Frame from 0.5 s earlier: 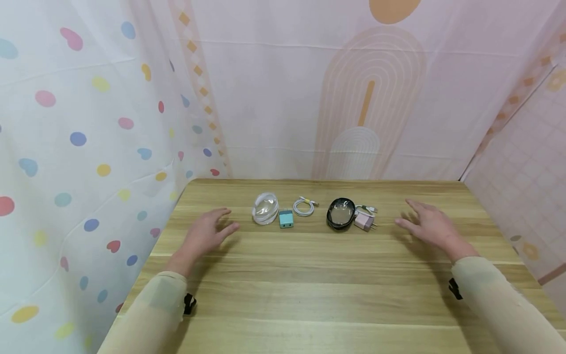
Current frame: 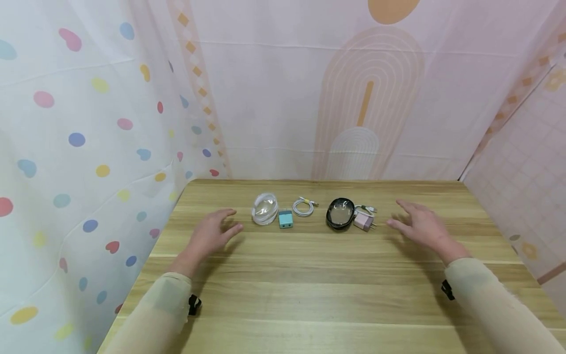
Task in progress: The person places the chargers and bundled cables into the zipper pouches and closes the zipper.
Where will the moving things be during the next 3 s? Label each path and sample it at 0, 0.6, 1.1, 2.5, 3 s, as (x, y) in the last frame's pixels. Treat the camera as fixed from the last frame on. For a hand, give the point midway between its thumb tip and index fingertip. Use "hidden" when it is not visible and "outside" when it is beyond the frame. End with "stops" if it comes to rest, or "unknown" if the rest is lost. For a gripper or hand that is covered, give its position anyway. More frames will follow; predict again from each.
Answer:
left hand: (226, 218) (232, 220) (235, 222) (250, 215) (256, 208)
right hand: (378, 209) (364, 212) (352, 219) (315, 239) (306, 242)

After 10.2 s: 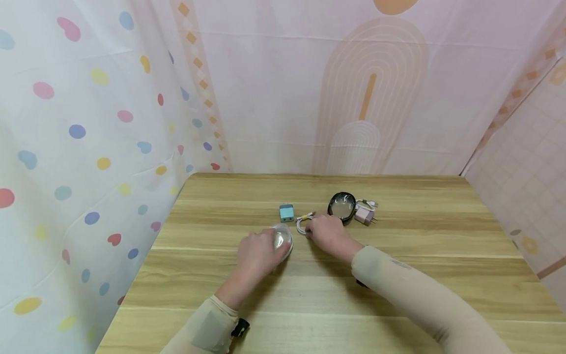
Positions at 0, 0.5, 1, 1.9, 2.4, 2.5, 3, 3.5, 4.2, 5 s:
white zipper pouch with clear lid: (281, 242) (281, 242) (281, 241) (284, 239) (292, 239) stops
coiled white cable with yellow tie: (305, 224) (309, 231) (315, 238) (304, 243) (298, 246) stops
left hand: (269, 239) (268, 247) (268, 251) (275, 246) (281, 245) stops
right hand: (294, 235) (303, 240) (308, 245) (296, 249) (288, 251) (288, 249) (285, 248) (289, 243) (295, 250) (292, 253)

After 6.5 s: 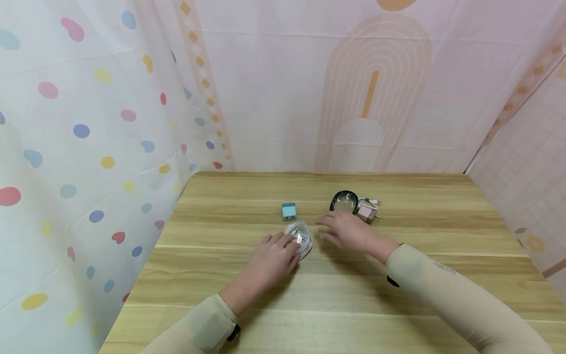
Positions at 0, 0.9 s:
right hand: (304, 227) (277, 205)

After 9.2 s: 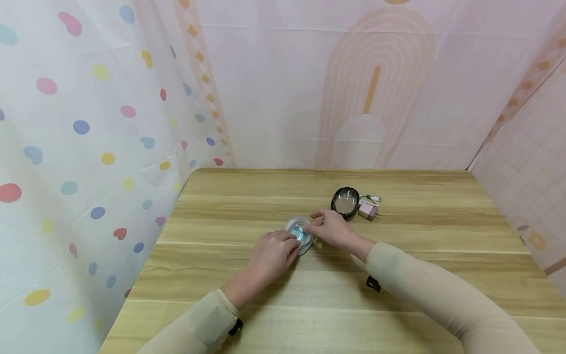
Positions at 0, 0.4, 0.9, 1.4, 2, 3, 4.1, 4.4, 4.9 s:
white zipper pouch with clear lid: (300, 236) (299, 237) (302, 238) (304, 237) (304, 238) (291, 233) (292, 232) (291, 227) (289, 224)
light blue charger: (298, 234) (299, 238) (302, 239) (304, 238) (303, 238) (289, 231) (290, 230) (289, 225) (287, 222)
left hand: (287, 245) (279, 237) (284, 243) (288, 245) (289, 250) (278, 244) (277, 244) (276, 238) (274, 234)
right hand: (295, 221) (295, 224) (298, 228) (294, 222) (290, 219) (292, 226) (283, 217) (282, 212) (282, 210)

